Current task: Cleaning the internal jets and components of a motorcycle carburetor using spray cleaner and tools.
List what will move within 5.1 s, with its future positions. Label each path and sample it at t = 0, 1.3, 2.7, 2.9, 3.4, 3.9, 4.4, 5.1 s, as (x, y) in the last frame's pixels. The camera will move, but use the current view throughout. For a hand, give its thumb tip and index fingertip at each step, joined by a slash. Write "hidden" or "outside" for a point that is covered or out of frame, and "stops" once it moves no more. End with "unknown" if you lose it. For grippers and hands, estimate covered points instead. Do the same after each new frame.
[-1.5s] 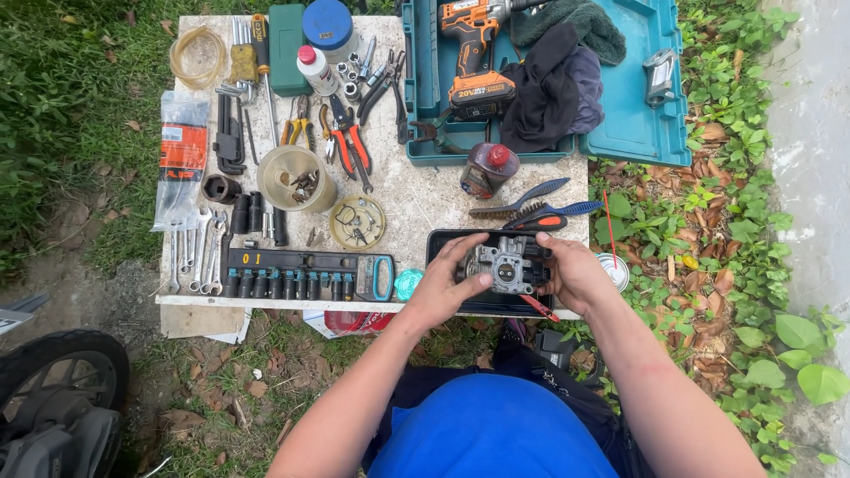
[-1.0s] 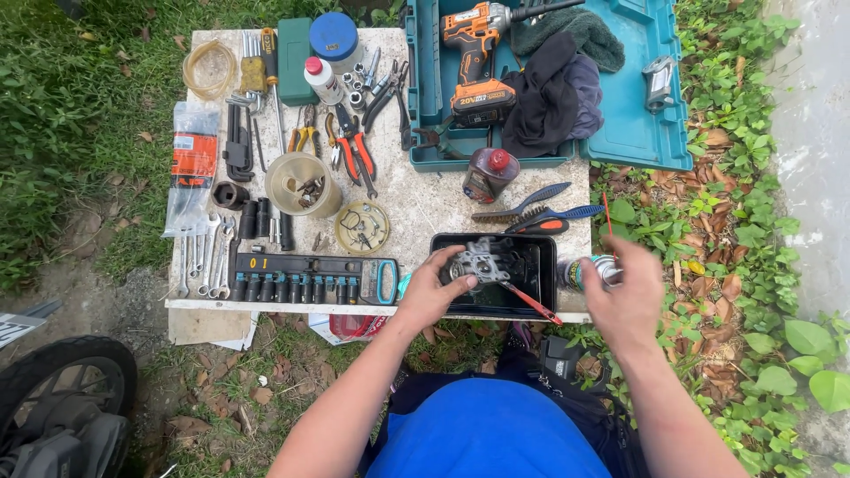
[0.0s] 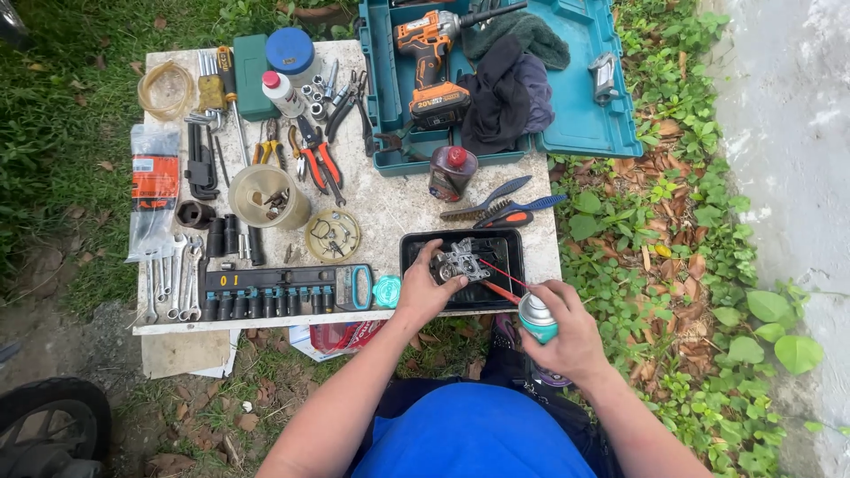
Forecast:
metal carburetor body: (460, 263) (471, 274) (462, 277) (462, 276) (460, 272) (443, 272) (452, 248) (447, 264)
teal spray can with red straw: (541, 328) (549, 339) (541, 335) (541, 334) (556, 329) (554, 247) stops
left hand: (464, 278)/(439, 241) (471, 299)/(463, 245) (461, 298)/(454, 250) (461, 296)/(455, 248) (459, 290)/(448, 247) (429, 253)/(424, 253) (447, 254)/(422, 233) (447, 273)/(423, 253)
right hand: (520, 331)/(529, 289) (533, 325)/(545, 286) (526, 325)/(533, 285) (526, 323)/(533, 283) (539, 327)/(547, 282) (540, 254)/(587, 216) (537, 250)/(576, 217) (541, 251)/(580, 219)

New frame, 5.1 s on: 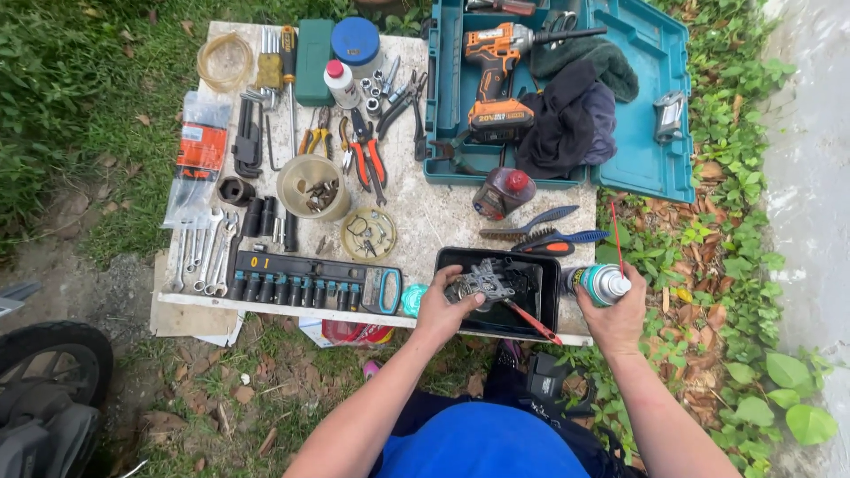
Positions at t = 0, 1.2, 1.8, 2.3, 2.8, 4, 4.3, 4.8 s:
metal carburetor body: (481, 285) (496, 276) (423, 225) (425, 199) (422, 184) (535, 64) (585, 87) (567, 134)
left hand: (480, 296)/(457, 270) (500, 294)/(471, 263) (421, 244)/(390, 225) (422, 209)/(404, 177) (408, 197)/(391, 164) (521, 72)/(486, 53) (585, 104)/(542, 78) (574, 159)/(544, 133)
right hand: (578, 288)/(625, 264) (587, 128)/(611, 98) (679, 180)/(689, 165) (732, 296)/(745, 282) (674, 208)/(681, 199) (582, 174)/(578, 174) (609, 190)/(597, 190) (660, 251)/(647, 249)

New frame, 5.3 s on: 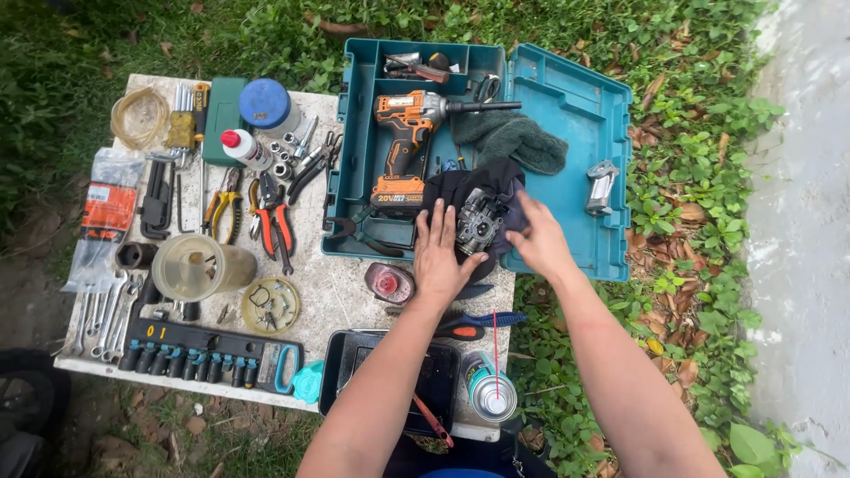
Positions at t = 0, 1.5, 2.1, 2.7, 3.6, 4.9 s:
teal spray can with red straw: (486, 386) (486, 386) (486, 386) (486, 386) (402, 391) outside
left hand: (485, 259)/(451, 208) outside/(273, 450) (260, 447)/(276, 427) outside/(242, 464) outside outside
right hand: (507, 232)/(518, 191) outside outside/(385, 458) (373, 438)/(382, 419) (385, 406)/(437, 375) outside

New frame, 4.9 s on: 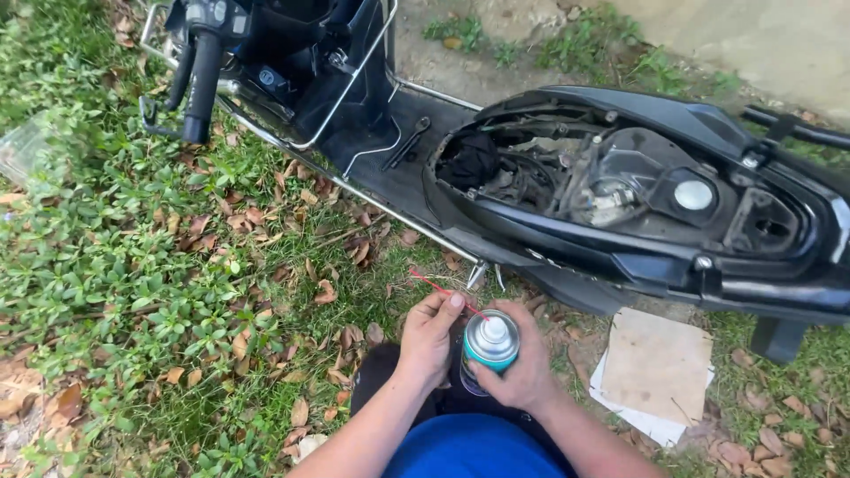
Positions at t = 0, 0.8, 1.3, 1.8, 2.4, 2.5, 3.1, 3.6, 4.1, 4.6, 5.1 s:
teal spray can with red straw: (487, 351) (421, 149) (421, 171) (407, 135) (402, 124) stops
left hand: (459, 296)/(464, 304) (391, 125)/(411, 142) (427, 148)/(428, 148) (357, 131)/(372, 144) (396, 149)/(386, 147) (394, 144)/(381, 138) (439, 129)/(432, 155) (439, 123)/(440, 146) (438, 123)/(442, 150) (436, 152)/(436, 160) (442, 130)/(443, 150)
right hand: (474, 360)/(497, 304) (408, 173)/(459, 153) (399, 194)/(428, 187) (386, 161)/(404, 147) (410, 163)/(428, 148) (427, 166)/(445, 162) (433, 168)/(447, 172) (435, 165)/(446, 168) (431, 160)/(448, 166) (435, 164)/(443, 165) (433, 153)/(443, 156)

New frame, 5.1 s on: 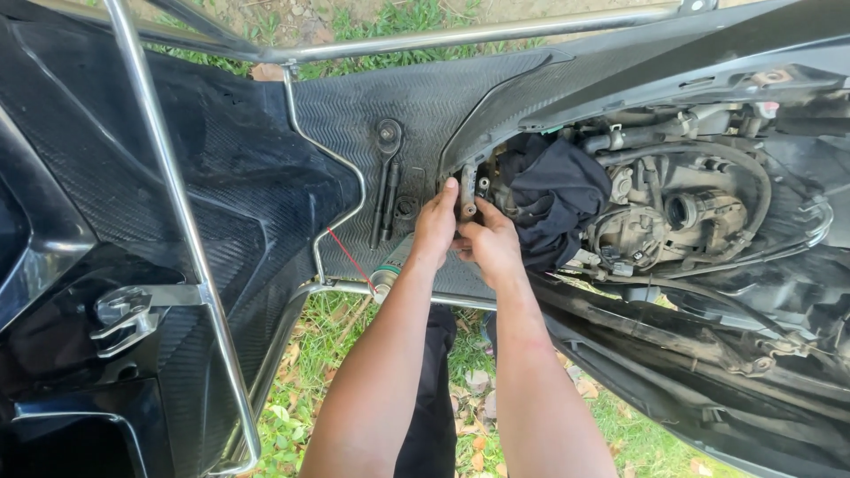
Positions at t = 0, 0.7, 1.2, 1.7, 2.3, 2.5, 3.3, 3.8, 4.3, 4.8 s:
small black fuel injector: hidden hidden hidden (485, 209) (492, 211) (491, 214) (493, 199) (489, 194) (493, 201) (499, 278)
left hand: (460, 180)/(473, 197) (466, 183)/(467, 187) (462, 201)/(472, 187) (466, 211)/(477, 190) (476, 178)/(486, 186) (491, 192)/(488, 191) (499, 195)/(486, 177) (482, 184)/(477, 174) (489, 219)/(474, 182) (486, 293)/(477, 237)
right hand: (464, 227)/(475, 199) (465, 219)/(478, 212) (457, 230)/(476, 214) (487, 230)/(497, 217) (487, 228)/(495, 226) (485, 230)/(505, 222) (510, 215)/(498, 188) (497, 208)/(499, 186) (505, 207)/(499, 182) (521, 284)/(504, 270)

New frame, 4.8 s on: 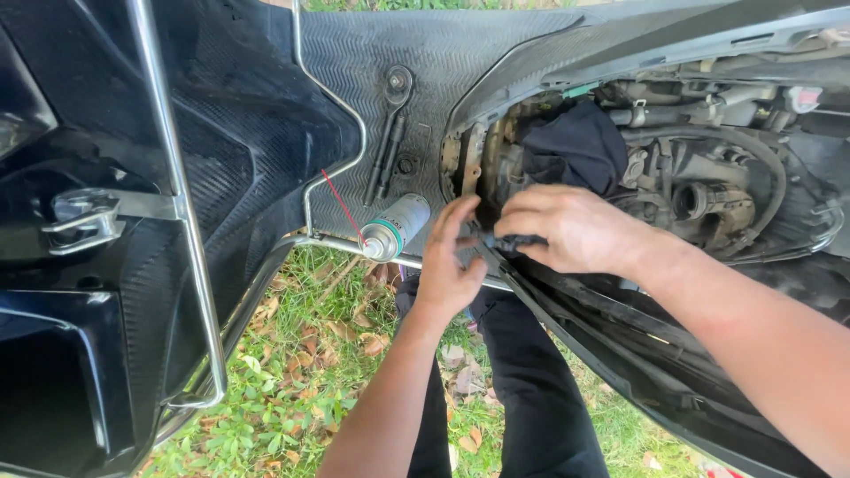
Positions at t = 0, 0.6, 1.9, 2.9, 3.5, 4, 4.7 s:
small black fuel injector: (494, 243) (484, 273) (472, 245) (470, 251) (459, 269) (463, 259) (459, 253)
left hand: (477, 258)/(477, 198) (478, 292)/(475, 271) (469, 269)/(462, 251) (436, 240)/(457, 251) (430, 254)/(456, 256) (446, 240)/(454, 256) (450, 216)/(447, 244)
right hand: (516, 252)/(502, 234) (537, 322)/(531, 255) (481, 267)/(479, 252) (468, 281)/(476, 260) (460, 295)/(470, 277) (463, 286)/(471, 266) (455, 280)/(470, 256)

